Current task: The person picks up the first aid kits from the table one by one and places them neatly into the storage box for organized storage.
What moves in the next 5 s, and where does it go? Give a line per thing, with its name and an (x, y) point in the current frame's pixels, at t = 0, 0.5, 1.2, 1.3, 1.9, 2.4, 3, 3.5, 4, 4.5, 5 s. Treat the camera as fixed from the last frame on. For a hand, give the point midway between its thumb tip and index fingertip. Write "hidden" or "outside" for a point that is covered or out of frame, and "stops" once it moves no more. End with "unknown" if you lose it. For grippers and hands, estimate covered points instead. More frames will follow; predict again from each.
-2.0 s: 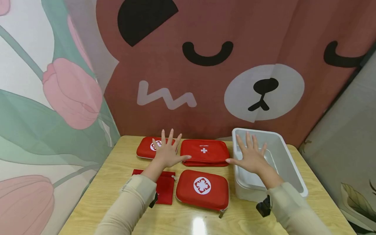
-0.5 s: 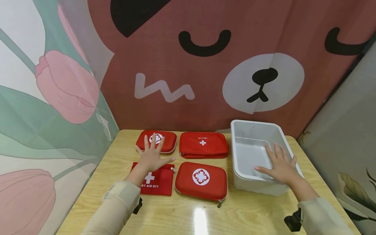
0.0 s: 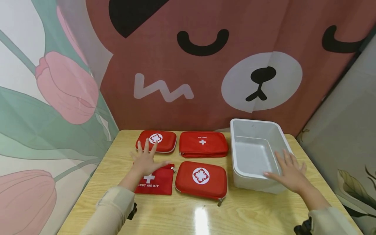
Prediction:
flat red FIRST AID KIT pouch: (150, 179) (150, 179) (150, 179) (150, 179) (150, 179) (150, 179) (150, 178) (150, 176) (150, 176) (149, 173) (149, 171)
left hand: (164, 152) (154, 157) (141, 166) (141, 167) (140, 173) (140, 176) (136, 180) (134, 183) (134, 182) (131, 178) (129, 174)
right hand: (274, 161) (283, 165) (289, 168) (289, 168) (292, 169) stops

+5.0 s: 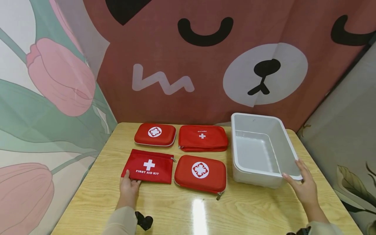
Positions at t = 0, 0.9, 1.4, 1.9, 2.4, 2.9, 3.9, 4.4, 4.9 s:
flat red FIRST AID KIT pouch: (148, 166) (147, 162) (150, 156) (157, 153) (163, 153) (167, 152) (179, 148) (185, 145) (193, 142)
left hand: (128, 169) (128, 164) (130, 159) (137, 155) (144, 153) (148, 152) (160, 145) (165, 141) (172, 138)

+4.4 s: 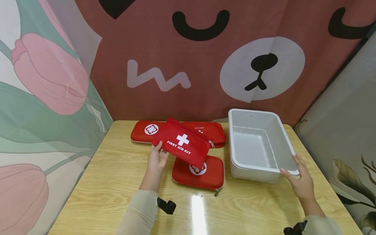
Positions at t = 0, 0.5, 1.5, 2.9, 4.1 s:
flat red FIRST AID KIT pouch: (182, 142) (190, 139) (210, 135) (228, 131) (239, 134)
left hand: (162, 139) (169, 136) (189, 127) (209, 118) (224, 119)

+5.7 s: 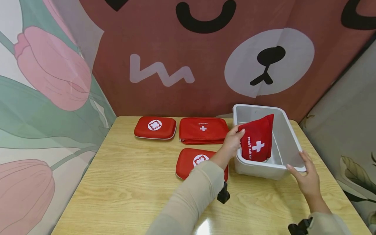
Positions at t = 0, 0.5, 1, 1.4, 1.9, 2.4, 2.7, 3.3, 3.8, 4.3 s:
flat red FIRST AID KIT pouch: (257, 142) (263, 146) (265, 148) (265, 150) (267, 152) (261, 150) (259, 149) (256, 146) stops
left hand: (248, 128) (255, 130) (259, 130) (261, 132) (261, 135) (255, 134) (251, 133) (245, 129) stops

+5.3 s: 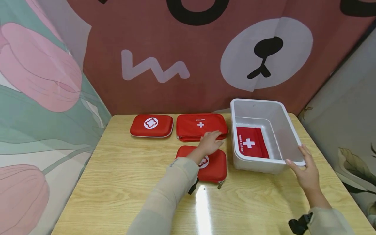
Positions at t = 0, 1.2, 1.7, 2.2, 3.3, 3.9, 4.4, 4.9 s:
large red hard-shell first aid case: (201, 164) (201, 164) (201, 165) (201, 166) (203, 170) (204, 170) (202, 162) (201, 156)
left hand: (224, 137) (200, 150) (196, 153) (194, 153) (193, 167) (192, 166) (189, 161) (188, 157)

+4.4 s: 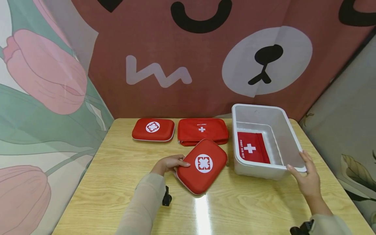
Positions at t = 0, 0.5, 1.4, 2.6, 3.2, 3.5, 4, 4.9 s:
large red hard-shell first aid case: (203, 166) (202, 160) (206, 147) (208, 133) (211, 127) (217, 128) (223, 127) (239, 127)
left hand: (190, 165) (189, 161) (194, 150) (198, 139) (201, 134) (206, 134) (212, 133) (227, 134)

